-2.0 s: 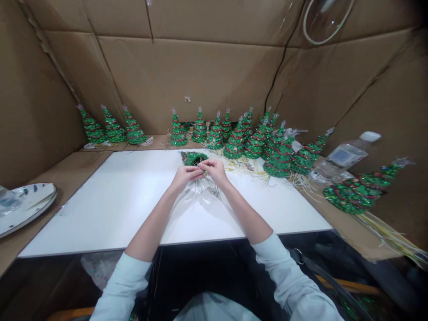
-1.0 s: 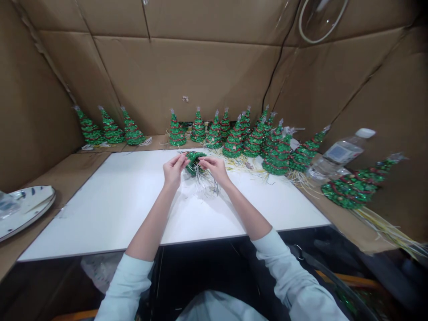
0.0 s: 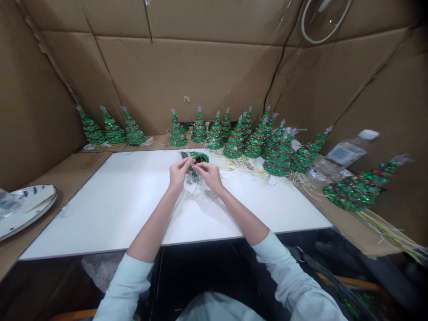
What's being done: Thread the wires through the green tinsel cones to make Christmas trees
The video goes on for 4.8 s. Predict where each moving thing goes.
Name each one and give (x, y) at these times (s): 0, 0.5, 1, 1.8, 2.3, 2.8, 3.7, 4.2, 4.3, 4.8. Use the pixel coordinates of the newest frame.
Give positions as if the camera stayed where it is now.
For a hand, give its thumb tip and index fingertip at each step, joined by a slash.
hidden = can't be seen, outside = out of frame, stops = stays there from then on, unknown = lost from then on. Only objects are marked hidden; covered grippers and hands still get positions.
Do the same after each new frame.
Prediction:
left hand: (192, 159)/(192, 158) (186, 157)/(185, 157) (185, 158)/(184, 159) (190, 159)/(189, 159) (191, 160)/(190, 158) (192, 160)/(192, 159) (199, 166)/(200, 164) stops
right hand: (194, 166)/(192, 168) (202, 176)/(194, 178) (197, 163)/(193, 162) (194, 166)/(190, 165) (193, 166)/(189, 165) (195, 164)/(193, 163) (200, 164)/(197, 161) (200, 163)/(197, 158) (200, 162)/(198, 157) (198, 165)/(199, 165)

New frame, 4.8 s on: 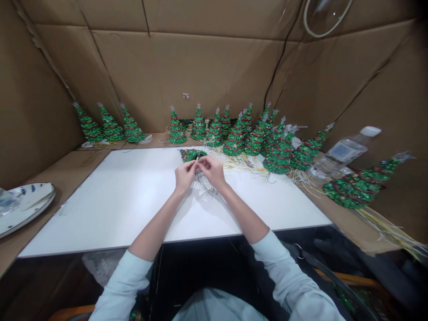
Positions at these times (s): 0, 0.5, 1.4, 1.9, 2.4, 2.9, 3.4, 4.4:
left hand: (198, 163)/(200, 162) (200, 165)/(201, 162) (186, 157)/(185, 158) (179, 153)/(177, 153) (183, 155)/(182, 154) (194, 162)/(194, 161) (198, 163)/(199, 160) (192, 159)/(193, 160)
right hand: (198, 163)/(198, 162) (199, 161)/(198, 159) (201, 163)/(200, 162) (199, 177)/(200, 174) (198, 173)/(197, 172) (197, 165)/(196, 164) (198, 161)/(197, 161) (196, 173)/(197, 176)

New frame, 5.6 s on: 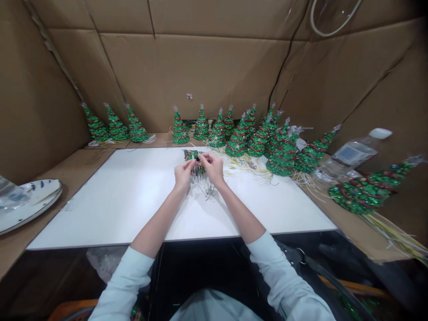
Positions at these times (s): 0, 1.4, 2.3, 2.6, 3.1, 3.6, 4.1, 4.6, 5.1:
right hand: (199, 155)/(198, 158) (198, 170)/(198, 172) (195, 169)/(196, 167) (197, 159)/(195, 161) (196, 162)/(196, 165) (198, 163)/(196, 164) (199, 162)/(197, 163) (197, 167)/(193, 163) (200, 166)/(195, 165)

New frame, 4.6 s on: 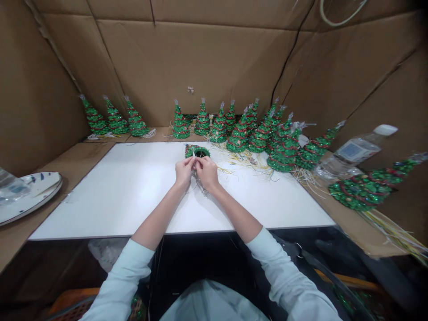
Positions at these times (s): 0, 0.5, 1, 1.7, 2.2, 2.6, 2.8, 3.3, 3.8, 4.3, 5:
right hand: (197, 162)/(193, 158) (200, 161)/(195, 159) (199, 160)/(195, 160) (197, 176)/(193, 175) (194, 161)/(194, 159) (197, 161)/(193, 159) (197, 161)/(193, 159) (198, 159)/(194, 159) (198, 160)/(194, 159) (200, 164)/(196, 159) (199, 177)/(193, 180)

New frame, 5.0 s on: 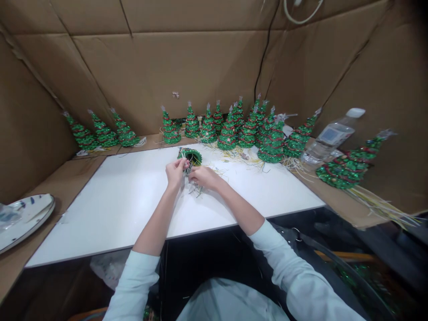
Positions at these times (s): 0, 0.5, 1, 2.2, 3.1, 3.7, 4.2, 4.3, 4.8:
right hand: (195, 179)/(189, 183) (187, 165)/(184, 165) (190, 162)/(187, 160) (196, 162)/(192, 156) (190, 163)/(187, 164) (192, 163)/(190, 164) (196, 161)/(193, 164) (195, 162)/(193, 165) (193, 164)/(191, 166)

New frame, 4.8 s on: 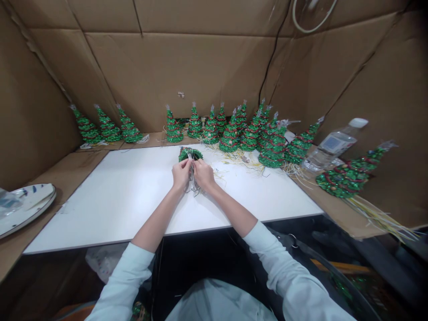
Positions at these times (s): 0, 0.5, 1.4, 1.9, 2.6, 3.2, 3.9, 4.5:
right hand: (193, 164)/(192, 165) (193, 165)/(191, 166) (194, 160)/(192, 155) (196, 158)/(195, 159) (193, 159)/(191, 158) (191, 161)/(190, 160) (197, 174)/(190, 171) (188, 168)/(184, 168)

